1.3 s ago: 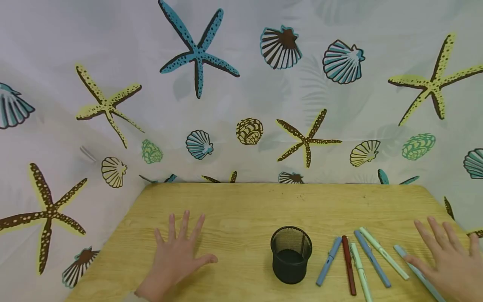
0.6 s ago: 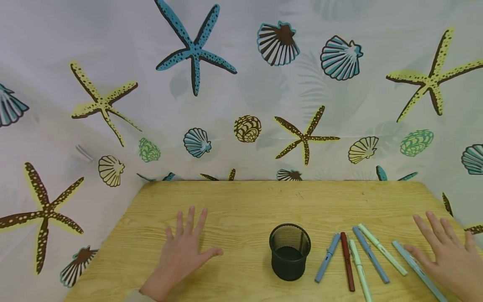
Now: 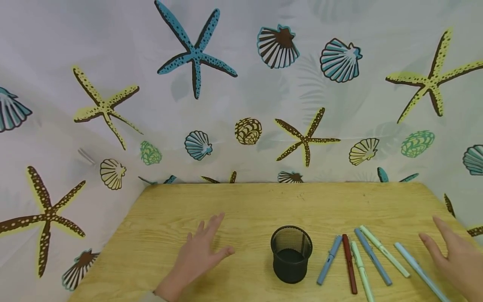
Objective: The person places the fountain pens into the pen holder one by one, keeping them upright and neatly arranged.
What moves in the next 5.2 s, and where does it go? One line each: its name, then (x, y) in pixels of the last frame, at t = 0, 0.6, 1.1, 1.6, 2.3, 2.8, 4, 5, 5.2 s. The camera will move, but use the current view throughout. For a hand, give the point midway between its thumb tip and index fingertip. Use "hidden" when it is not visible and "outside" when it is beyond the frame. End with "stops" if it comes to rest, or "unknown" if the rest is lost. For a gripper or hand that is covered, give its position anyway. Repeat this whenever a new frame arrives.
light blue fountain pen: (421, 273) (421, 273) (421, 273) (421, 273) (421, 272) (423, 272) (415, 249) (387, 227) (380, 223)
left hand: (218, 221) (236, 218) (251, 224) (262, 225) (271, 228) (274, 229) stops
right hand: (398, 216) (387, 229) (381, 237) (377, 238) (373, 243) (373, 241) (376, 214) (358, 200) (352, 197)

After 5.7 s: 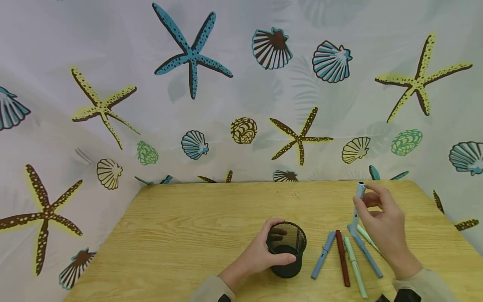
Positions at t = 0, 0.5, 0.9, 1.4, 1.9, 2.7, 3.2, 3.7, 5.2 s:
light blue fountain pen: (357, 209) (335, 204) (315, 206) (301, 219) (300, 226) (290, 238) (285, 243) stops
right hand: (334, 188) (315, 185) (299, 187) (286, 195) (283, 204) (275, 208) (285, 207) (297, 207) (332, 215)

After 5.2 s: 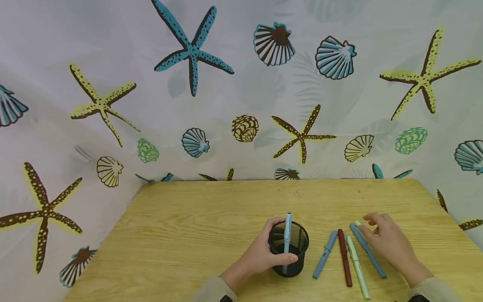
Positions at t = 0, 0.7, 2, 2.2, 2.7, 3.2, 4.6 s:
pale green fountain pen: (360, 225) (362, 226) (371, 226) (373, 226) (372, 233) (356, 230) (319, 209)
right hand: (335, 215) (339, 222) (345, 220) (344, 217) (338, 210) (325, 207) (300, 190)

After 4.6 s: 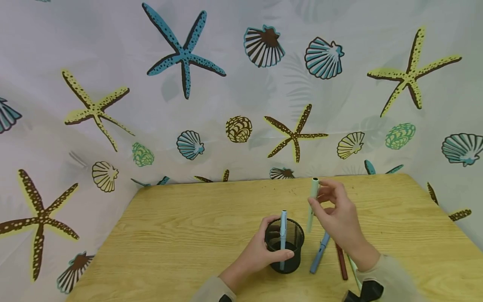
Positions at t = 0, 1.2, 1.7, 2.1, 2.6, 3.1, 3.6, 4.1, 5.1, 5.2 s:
pale green fountain pen: (312, 206) (291, 236) (287, 240) stops
steel blue fountain pen: (356, 243) (356, 243) (356, 243) (356, 243) (356, 243) (356, 243) (356, 243) (352, 232) stops
right hand: (293, 188) (282, 206) (290, 208) (298, 208) (310, 208) (320, 209) (327, 215) (330, 222) stops

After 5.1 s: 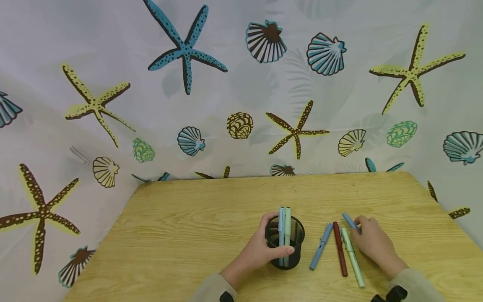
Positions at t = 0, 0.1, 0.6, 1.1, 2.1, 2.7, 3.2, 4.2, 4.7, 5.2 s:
steel blue fountain pen: (354, 226) (355, 226) (355, 222) (347, 222) (328, 212) (314, 204) (302, 202) (292, 231) (293, 236) (293, 236)
right hand: (330, 219) (330, 217) (328, 211) (320, 206) (303, 196) (293, 191) (283, 187) (279, 201) (283, 202) (289, 203)

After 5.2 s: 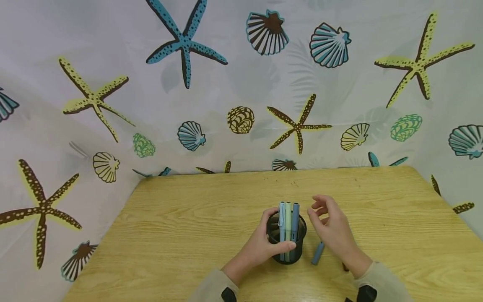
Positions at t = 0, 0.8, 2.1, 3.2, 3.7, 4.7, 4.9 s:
pale green fountain pen: (355, 259) (355, 259) (355, 259) (358, 253) (358, 249) (364, 248) (364, 248)
right hand: (290, 199) (308, 203) (322, 215) (324, 225) (327, 225) (331, 221) (332, 219)

